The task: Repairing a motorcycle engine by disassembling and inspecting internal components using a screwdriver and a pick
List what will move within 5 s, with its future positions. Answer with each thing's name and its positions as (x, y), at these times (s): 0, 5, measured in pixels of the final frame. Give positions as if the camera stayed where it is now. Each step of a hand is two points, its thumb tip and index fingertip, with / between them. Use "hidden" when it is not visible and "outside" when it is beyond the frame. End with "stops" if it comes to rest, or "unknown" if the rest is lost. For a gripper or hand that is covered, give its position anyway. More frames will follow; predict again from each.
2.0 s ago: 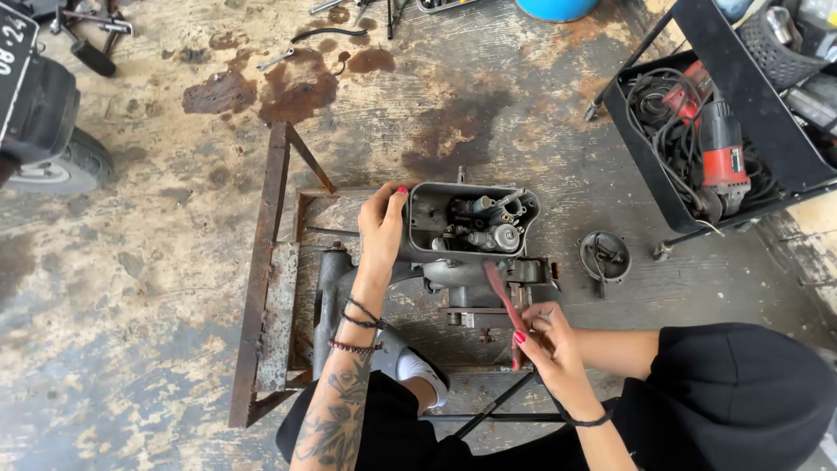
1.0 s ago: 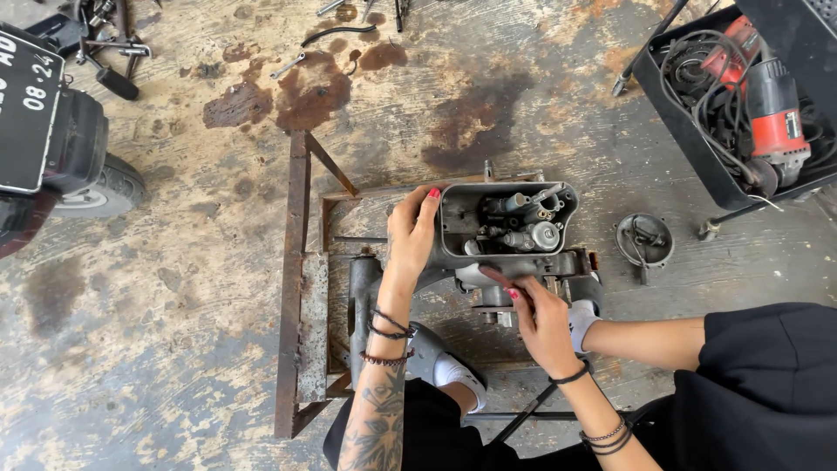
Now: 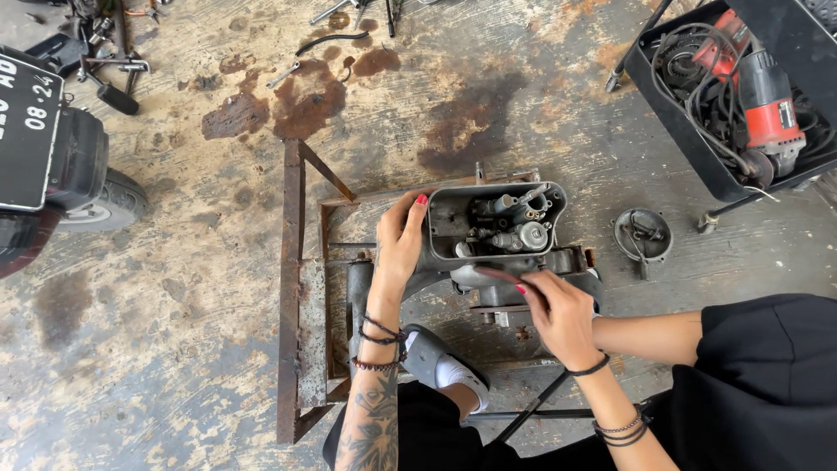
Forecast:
red-handled brush: (505, 277) (552, 254)
left hand: (421, 195)/(439, 188) (588, 156)/(559, 89)
right hand: (522, 284)/(519, 288) (552, 271)/(544, 251)

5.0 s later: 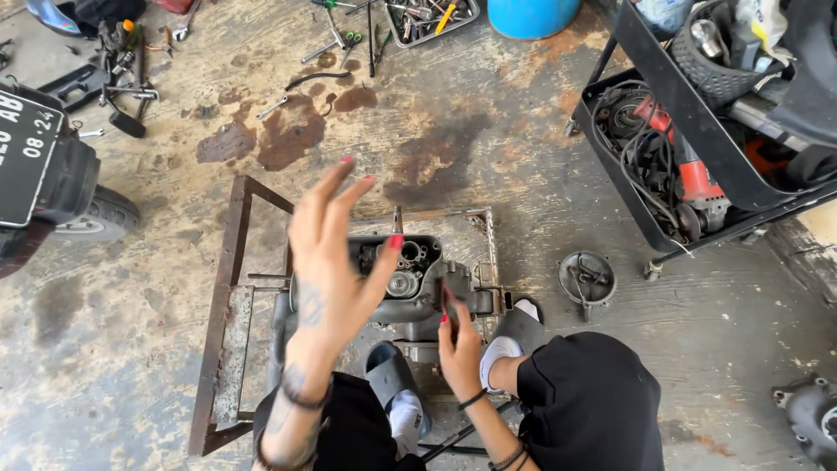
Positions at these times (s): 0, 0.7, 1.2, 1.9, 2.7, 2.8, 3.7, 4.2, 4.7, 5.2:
red-handled brush: (449, 304) (452, 315) (450, 301) (447, 322) (448, 309) (450, 332) (401, 350) (408, 358) (432, 338) (455, 312)
left hand: (394, 237)/(367, 181) (416, 258)/(409, 230) (416, 261)/(408, 235) stops
right hand: (445, 321)/(442, 300) (447, 322)/(448, 302) (447, 304)/(441, 282) (443, 329)/(440, 306) (443, 317)/(442, 300) (443, 336)/(445, 311) (402, 338)/(398, 343) (407, 351)/(403, 353) (434, 354)/(427, 350) (464, 317)/(462, 314)

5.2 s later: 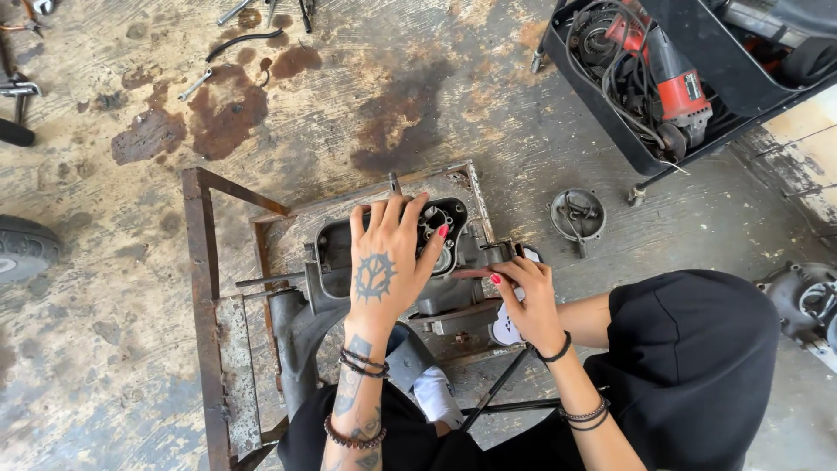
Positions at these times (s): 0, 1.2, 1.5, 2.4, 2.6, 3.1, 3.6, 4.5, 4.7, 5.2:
red-handled brush: (480, 275) (474, 287) (470, 296) (472, 246) (471, 244) (477, 257) (482, 238) (482, 256) (488, 252) (518, 157)
left hand: (443, 227)/(424, 200) (444, 223)/(426, 196) (445, 222)/(426, 197) (447, 224)/(431, 196) (448, 227)/(432, 197) (449, 227)/(431, 198) (449, 227)/(432, 198) (447, 227)/(431, 199) (446, 228)/(430, 201) (387, 212)/(388, 185)
right hand: (493, 278)/(488, 275) (485, 298)/(468, 312) (471, 290)/(457, 308) (479, 263)/(478, 263) (477, 258)/(474, 262) (481, 271)/(482, 267) (486, 248)/(484, 250) (485, 263)/(486, 280) (494, 258)/(494, 274) (526, 173)/(511, 146)

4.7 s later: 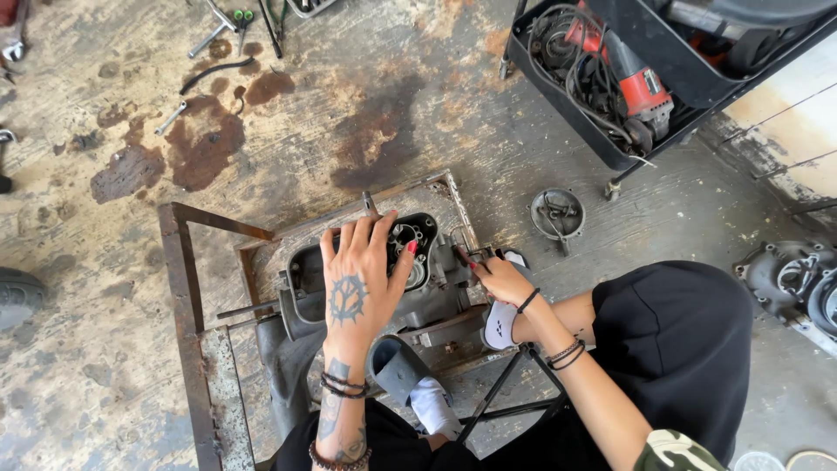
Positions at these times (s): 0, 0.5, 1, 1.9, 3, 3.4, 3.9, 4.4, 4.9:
red-handled brush: (468, 260) (469, 172) (395, 162) (334, 223) (315, 266) (325, 275) (350, 258) (352, 264) (347, 243)
left hand: (412, 244)/(394, 219) (349, 235)/(348, 209) (293, 257)/(288, 237) (283, 262)/(294, 239) stops
right hand: (474, 266)/(476, 281) (479, 187)/(461, 162) (374, 192)/(357, 186) (325, 239)/(337, 263) (288, 288)/(299, 300) (314, 285)/(326, 293) (338, 270)/(349, 279) (343, 274)/(347, 283) (334, 262)/(329, 267)

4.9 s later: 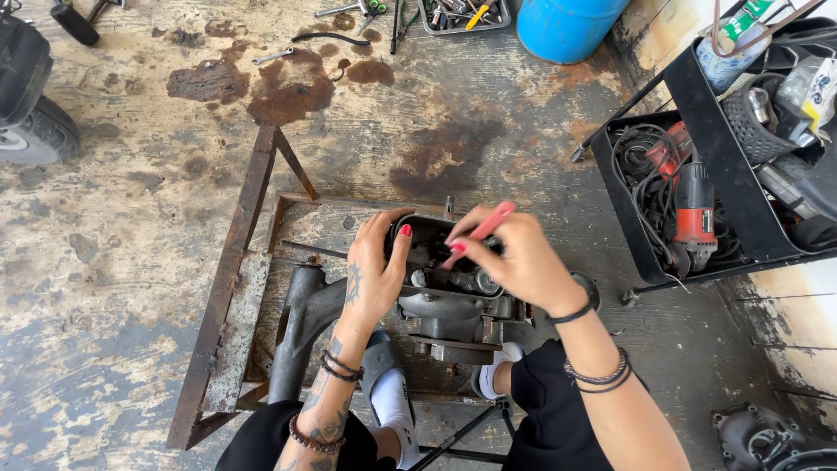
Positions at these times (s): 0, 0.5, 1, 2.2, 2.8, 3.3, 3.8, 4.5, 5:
red-handled brush: (479, 233) (482, 233) (493, 230) (502, 228) (493, 228) (433, 231) (375, 235) (396, 216) (409, 210)
left hand: (405, 226)/(416, 211) (406, 227)/(415, 211) (406, 228)/(416, 211) (408, 229)/(415, 210) (409, 230)/(415, 210) (391, 219)/(416, 209) (381, 223)/(388, 197) (403, 224)/(384, 154) (410, 223)/(404, 162)
right hand: (458, 243)/(452, 246) (471, 237)/(463, 239) (488, 221)/(480, 241) (497, 219)/(495, 235) (481, 230)/(478, 240) (421, 245)/(437, 237) (470, 215)/(465, 198) (549, 203)/(543, 193) (632, 242)/(627, 240)

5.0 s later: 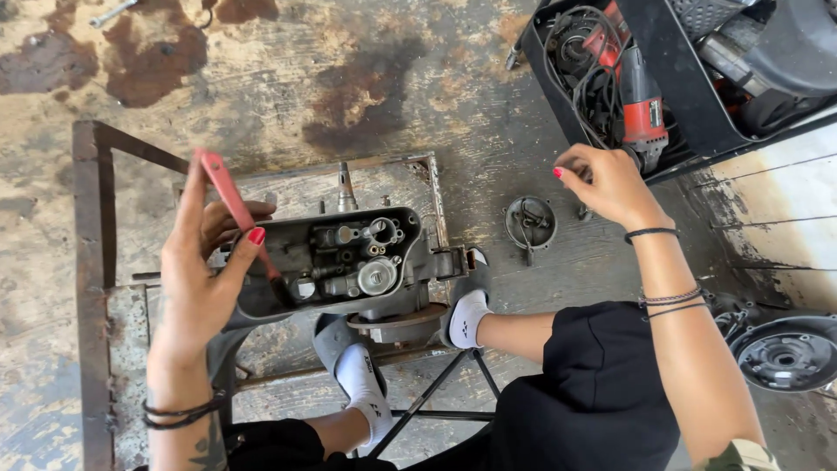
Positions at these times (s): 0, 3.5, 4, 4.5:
right hand: (558, 172)/(554, 169) (447, 229)/(451, 225) (447, 238)/(453, 234) (408, 290)/(407, 283)

